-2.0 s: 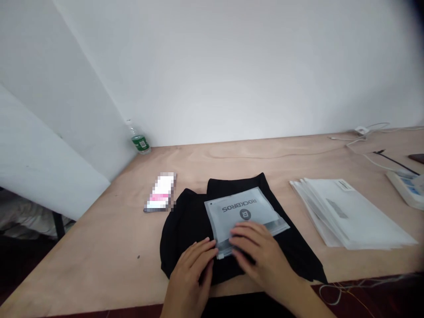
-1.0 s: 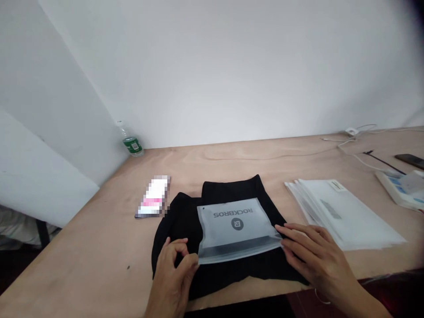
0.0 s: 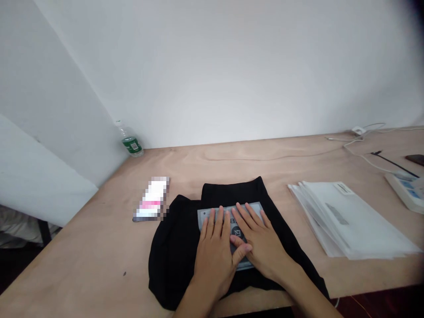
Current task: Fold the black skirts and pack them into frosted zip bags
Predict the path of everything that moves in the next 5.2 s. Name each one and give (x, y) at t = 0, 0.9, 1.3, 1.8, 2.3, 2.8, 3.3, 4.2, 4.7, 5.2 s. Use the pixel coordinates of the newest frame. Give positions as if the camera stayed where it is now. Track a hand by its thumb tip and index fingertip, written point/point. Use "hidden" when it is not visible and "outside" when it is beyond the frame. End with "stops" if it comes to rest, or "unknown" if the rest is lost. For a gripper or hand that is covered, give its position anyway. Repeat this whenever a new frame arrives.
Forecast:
frosted zip bag with black skirt inside: (233, 234) (234, 222) (263, 145) (272, 166) stops
black skirt: (232, 243) (232, 243) (232, 243) (232, 243) (237, 235) (239, 240) (237, 245) (233, 247) (234, 234) (226, 233)
left hand: (248, 246)/(231, 213) (190, 228)/(193, 206) (228, 244)/(228, 224) (207, 200)/(209, 197) (208, 184)/(207, 187) (209, 217)/(212, 219) (203, 243)/(209, 232) (169, 235)/(169, 239) (173, 220)/(168, 214) (166, 224)/(155, 209)

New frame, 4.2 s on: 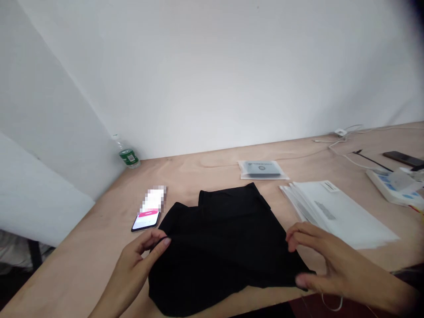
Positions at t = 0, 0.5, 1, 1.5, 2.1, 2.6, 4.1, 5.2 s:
black skirt: (229, 247) (229, 234) (222, 233) (220, 233) (218, 231) (225, 230) (228, 229) (229, 229)
left hand: (169, 240)/(168, 244) (171, 226)/(167, 221) (165, 230)/(154, 216) (172, 226)/(164, 220) (156, 249)/(154, 251) (198, 228)/(192, 232) (213, 253)/(221, 239) (239, 232)/(226, 210)
right hand: (304, 274)/(293, 256) (285, 217)/(282, 209) (279, 216)/(280, 205) (265, 221)/(260, 221) (203, 263)/(200, 241) (220, 237)/(211, 219) (236, 228)/(239, 211) (225, 230)/(224, 210)

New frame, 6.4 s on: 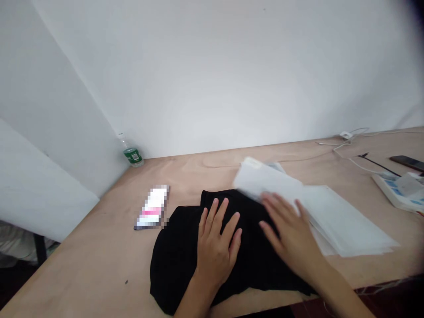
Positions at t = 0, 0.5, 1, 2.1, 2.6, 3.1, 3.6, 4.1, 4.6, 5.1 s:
black skirt: (238, 231) (238, 231) (228, 235) (245, 226) (237, 216) (231, 218) (230, 219) hidden hidden hidden
frosted zip bag with white label: (273, 188) (224, 205) (211, 193) (218, 198) (226, 209) (231, 214) (230, 219) (230, 220) (229, 227) (226, 226)
left hand: (237, 231)/(240, 214) (210, 227)/(221, 223) (198, 224)/(204, 206) (214, 234)/(224, 206) (224, 242)/(243, 216) (224, 250)/(243, 229) (224, 245)/(236, 236) (226, 243)/(231, 251) (189, 257)/(200, 254) (190, 252)/(195, 254)
right hand: (269, 222)/(261, 201) (242, 233)/(225, 216) (234, 220)/(240, 215) (252, 219)/(249, 209) (235, 215)/(235, 211) (242, 211)/(228, 217) (236, 235)/(234, 230) (225, 224)/(218, 208) (215, 246)/(208, 234) (213, 253)/(211, 257)

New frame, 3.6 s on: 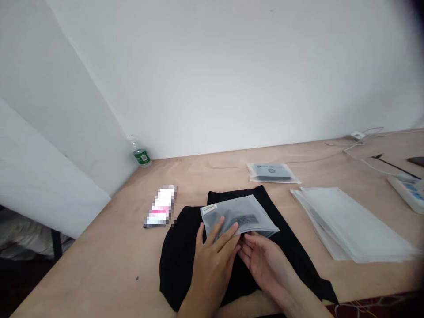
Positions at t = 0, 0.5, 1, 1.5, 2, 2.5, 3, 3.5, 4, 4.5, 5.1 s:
frosted zip bag with white label: (238, 218) (238, 220) (238, 226) (235, 225) (238, 233) (234, 232) (232, 231) (231, 233) (265, 162) (271, 170) (274, 168)
black skirt: (240, 269) (240, 269) (240, 269) (240, 269) (240, 269) (240, 269) (240, 269) (240, 269) (240, 269) (240, 269) (242, 236)
left hand: (231, 244)/(243, 236) (233, 242)/(238, 251) (197, 255)/(208, 253) (198, 250)/(203, 252) (197, 264)/(200, 255) (251, 239)/(236, 211) (243, 240)/(228, 212) (204, 221)/(207, 208) (195, 216)/(200, 206) (205, 215)/(207, 211) (212, 191)/(210, 188)
right hand: (243, 235)/(242, 229) (232, 223)/(225, 208) (222, 245)/(215, 233) (221, 252)/(219, 256) (285, 256)/(276, 251) (236, 227)/(234, 208) (234, 229)/(239, 208) (244, 263)/(233, 250) (286, 147)/(288, 146) (278, 178)/(276, 176) (261, 189)/(262, 187)

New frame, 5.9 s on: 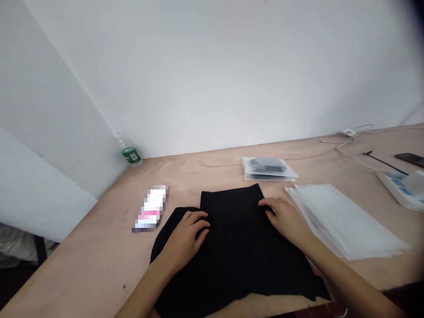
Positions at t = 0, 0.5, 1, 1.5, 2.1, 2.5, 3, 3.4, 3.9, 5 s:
black skirt: (235, 250) (233, 251) (228, 245) (224, 238) (223, 237) (223, 235) (239, 232) (237, 228) (235, 233) (234, 233)
left hand: (207, 228)/(213, 228) (162, 314)/(165, 317) (171, 238)/(167, 223) (173, 224)/(162, 216) (159, 246)/(156, 248) (167, 231)/(164, 235) (222, 246)/(220, 235) (217, 235)/(200, 220) (225, 241)/(226, 223) (249, 246)/(234, 214)
right hand: (268, 211)/(258, 205) (310, 287)/(299, 286) (281, 224)/(280, 210) (277, 224)/(277, 209) (210, 261)/(202, 242) (212, 258)/(203, 239) (245, 242)/(228, 225) (247, 244)/(231, 225) (258, 231)/(250, 220) (236, 235)/(235, 213)

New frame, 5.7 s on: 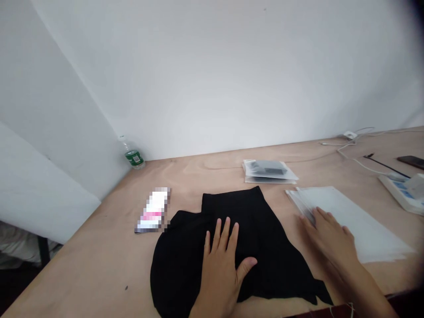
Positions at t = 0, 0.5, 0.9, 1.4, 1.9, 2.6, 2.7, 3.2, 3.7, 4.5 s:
black skirt: (235, 234) (233, 248) (233, 248) (229, 242) (228, 244) (251, 235) (253, 231) (252, 227) (239, 221) (230, 239)
frosted zip bag with logo: (351, 221) (231, 220) (220, 199) (218, 201) (216, 200) (228, 200) (224, 205) (227, 208) (230, 211) (232, 224)
left hand: (250, 258)/(240, 225) (228, 245)/(232, 231) (206, 239)/(214, 218) (205, 239)/(211, 218) (203, 240)/(208, 218) (218, 235)/(227, 208) (219, 237)/(231, 209) (227, 242)/(240, 214) (223, 246)/(244, 219) (200, 255)/(209, 252)
right hand: (306, 219)/(309, 212) (251, 252)/(230, 236) (252, 225)/(256, 213) (236, 219)/(242, 209) (236, 220)/(247, 201) (259, 221)/(258, 212) (258, 214)/(258, 207) (260, 228)/(269, 212) (237, 224)/(236, 211) (235, 225)/(228, 206)

